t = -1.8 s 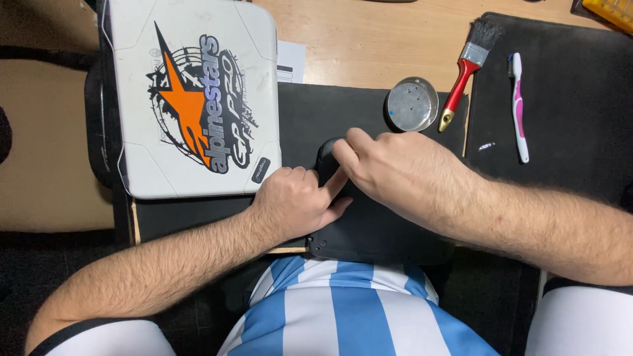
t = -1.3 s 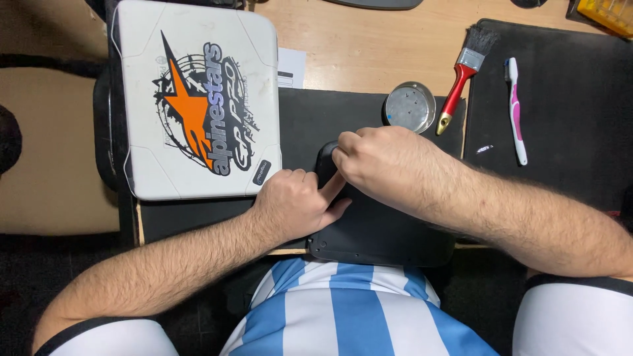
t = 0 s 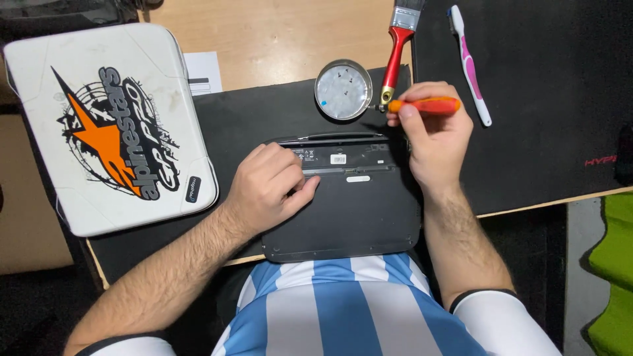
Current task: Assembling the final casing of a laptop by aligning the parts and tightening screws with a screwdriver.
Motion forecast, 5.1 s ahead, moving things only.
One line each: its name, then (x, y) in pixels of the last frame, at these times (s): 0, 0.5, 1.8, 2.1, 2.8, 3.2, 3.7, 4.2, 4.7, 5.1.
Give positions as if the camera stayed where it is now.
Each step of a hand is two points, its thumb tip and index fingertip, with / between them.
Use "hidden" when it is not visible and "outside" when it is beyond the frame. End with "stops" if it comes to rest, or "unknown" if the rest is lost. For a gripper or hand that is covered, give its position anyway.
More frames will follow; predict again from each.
orange and red screwdriver: (420, 106) (387, 96) (387, 102) (392, 101) (456, 139) (445, 239) (437, 246) (436, 252) (431, 257) (410, 275)
tiny metal screw: hidden hidden hidden hidden hidden (394, 248) (387, 257) (382, 257) (382, 254) hidden
left hand: (318, 176)/(295, 189) (317, 180)/(301, 185) (349, 261)/(340, 219) (352, 262)/(339, 219) (352, 260)/(338, 217) (400, 266)/(385, 244) (387, 260)/(384, 258) (382, 256)/(378, 257) (380, 250)/(375, 251) (378, 247)/(373, 250)
right hand: (402, 100)/(408, 97) (371, 98)/(385, 87) (372, 105)/(382, 98) (379, 104)/(386, 97) (441, 138)/(454, 126) (441, 241)/(448, 231) (431, 250)/(439, 233) (427, 257)/(438, 241) (418, 258)/(434, 246) (398, 267)/(438, 278)

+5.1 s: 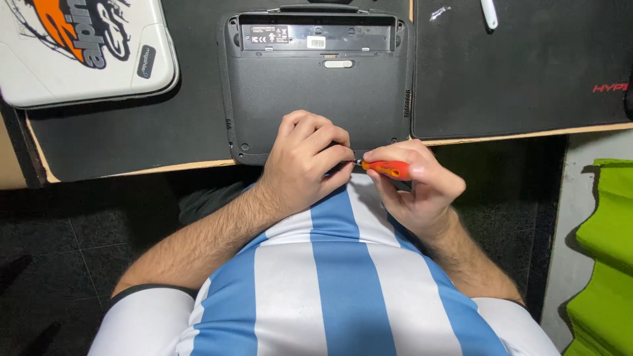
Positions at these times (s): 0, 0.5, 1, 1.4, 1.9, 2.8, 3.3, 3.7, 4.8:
orange and red screwdriver: (384, 168) (387, 165) (392, 159) (387, 159) (380, 159) (373, 157) stops
left hand: (354, 154)/(348, 157) (353, 154)/(345, 159) (353, 154)/(347, 158) (353, 160)/(344, 145) stops
right hand: (372, 167)/(413, 159) (375, 168)/(415, 167) (373, 167)/(424, 154) (371, 163)/(418, 159) (368, 161)/(406, 163) (363, 158)/(386, 163) (358, 156)/(377, 155) (358, 161)/(379, 166) (361, 163)/(383, 166)

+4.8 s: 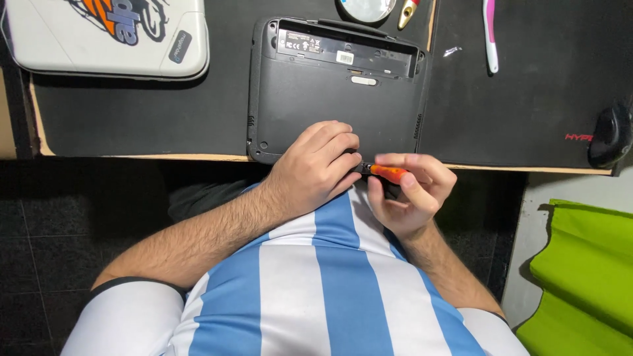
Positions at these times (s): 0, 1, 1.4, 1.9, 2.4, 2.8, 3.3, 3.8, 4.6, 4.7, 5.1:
orange and red screwdriver: (387, 172) (390, 169) (388, 172) (389, 169) (390, 172) (391, 171) (387, 173) (436, 109) outside stops
right hand: (375, 176)/(402, 180) (379, 170)/(404, 167) (374, 171)/(401, 172) (375, 171)/(404, 167) (374, 169)/(404, 169) (375, 172)/(406, 170) (373, 172)/(395, 172) (417, 114)/(476, 88) outside outside outside

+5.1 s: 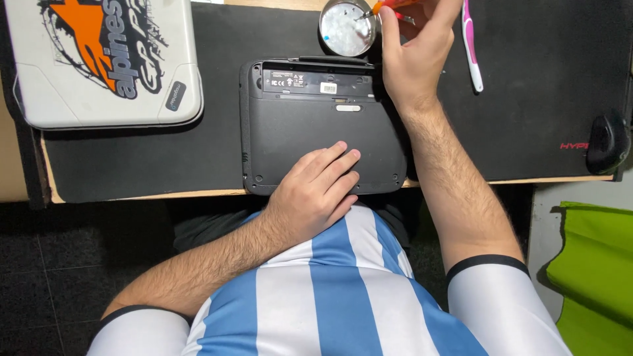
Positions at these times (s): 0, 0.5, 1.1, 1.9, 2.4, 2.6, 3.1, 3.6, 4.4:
orange and red screwdriver: (390, 4) (441, 153) (434, 167) (442, 182) (435, 190) (434, 189) (433, 189) (433, 188) (427, 186)
tiny metal screw: hidden (386, 175) (381, 176) (393, 176) (402, 184) hidden hidden hidden hidden
left hand: (355, 191)/(353, 177) (381, 192)/(375, 172) (380, 174)/(374, 174) (381, 185)/(378, 171) (378, 179)/(392, 184) stops
right hand: (387, 6)/outside (433, 157)/(471, 137) (414, 172)/(466, 161) (425, 181)/(477, 185) (421, 188)/(461, 195) (419, 188)/(456, 195) (419, 186)/(456, 193) (419, 187)/(456, 193) (420, 191)/(449, 188)

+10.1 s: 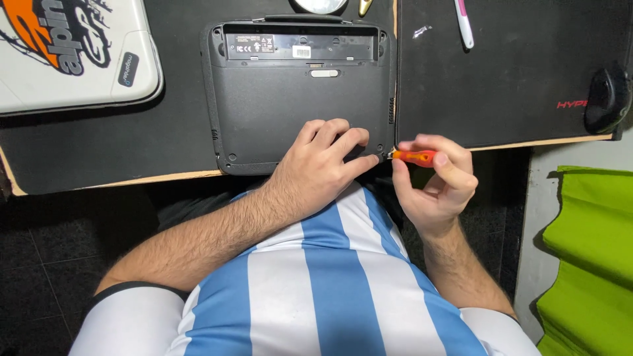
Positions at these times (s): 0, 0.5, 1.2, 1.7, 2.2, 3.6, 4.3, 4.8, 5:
orange and red screwdriver: (413, 157) (410, 158) (430, 68) outside outside (329, 90) (308, 149) (304, 173) (303, 173)
tiny metal screw: hidden hidden hidden hidden outside (278, 110) (263, 157) (269, 166) (269, 165)
left hand: (361, 159)/(371, 158) (360, 160)/(370, 158) (319, 150)/(322, 143) (285, 119)/(279, 105) (277, 117)/(270, 91) (283, 111)/(280, 109) (267, 154)/(258, 139) (285, 171)/(266, 134) (286, 170)/(267, 133)
right hand: (392, 153)/(431, 154) (390, 153)/(424, 153) (414, 74)/(469, 53) outside outside (322, 100)/(373, 69) (299, 158)/(339, 143) (298, 179)/(323, 190) (297, 177)/(319, 187)

